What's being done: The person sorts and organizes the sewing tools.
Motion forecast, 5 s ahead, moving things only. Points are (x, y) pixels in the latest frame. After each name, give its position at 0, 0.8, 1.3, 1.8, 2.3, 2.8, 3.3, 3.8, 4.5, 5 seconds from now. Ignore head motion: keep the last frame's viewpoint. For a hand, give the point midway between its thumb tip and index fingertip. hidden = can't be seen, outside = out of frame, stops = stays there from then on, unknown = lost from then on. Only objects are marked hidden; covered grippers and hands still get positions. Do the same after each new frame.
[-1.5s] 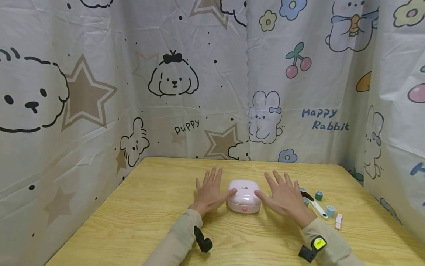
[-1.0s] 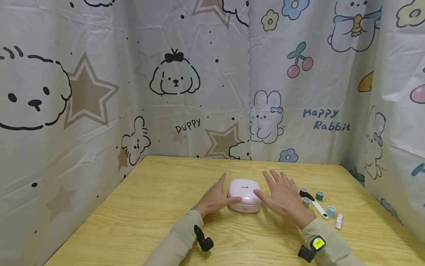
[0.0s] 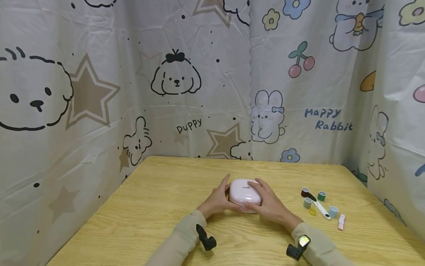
right hand: (245, 190) (246, 190) (246, 190) (247, 188) (249, 185) (250, 183) (251, 179) (252, 176) (253, 175) (255, 170)

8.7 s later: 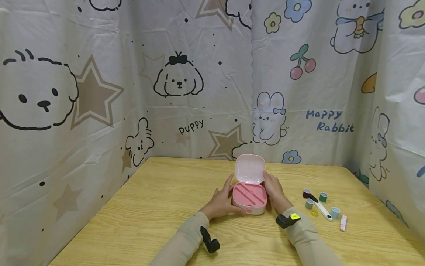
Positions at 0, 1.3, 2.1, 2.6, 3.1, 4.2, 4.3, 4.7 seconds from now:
right hand: (261, 171) (259, 167) (240, 183) (240, 190) (240, 190) (242, 187) (242, 187) (246, 185)

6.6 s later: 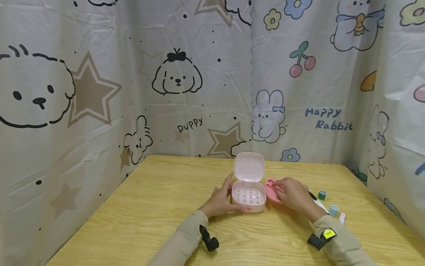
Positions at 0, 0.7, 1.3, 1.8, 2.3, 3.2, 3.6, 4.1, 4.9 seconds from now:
pink divided insert tray: (274, 191) (274, 196) (274, 198) (274, 199) (274, 199) (284, 200) stops
right hand: (272, 188) (272, 192) (272, 194) (272, 195) (272, 195) (284, 188) (292, 190) (298, 194) (301, 198)

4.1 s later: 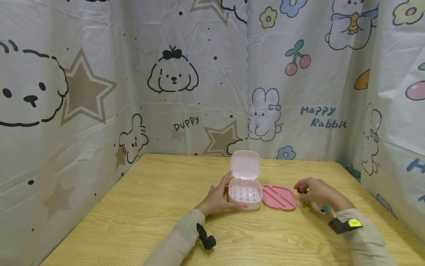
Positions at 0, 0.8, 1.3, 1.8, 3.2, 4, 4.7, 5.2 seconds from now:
gray thread spool: (302, 202) (303, 197) (303, 193) (301, 189) (285, 179) (266, 178) (255, 181) (255, 185)
right hand: (294, 192) (296, 195) (298, 192) (297, 189) (279, 177) (261, 177) (251, 180) (249, 185)

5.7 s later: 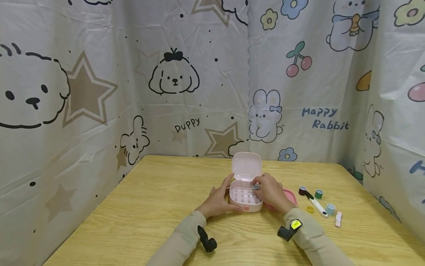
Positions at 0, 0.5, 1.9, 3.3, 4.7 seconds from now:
right hand: (251, 188) (251, 187) (251, 188) (258, 178) (284, 170)

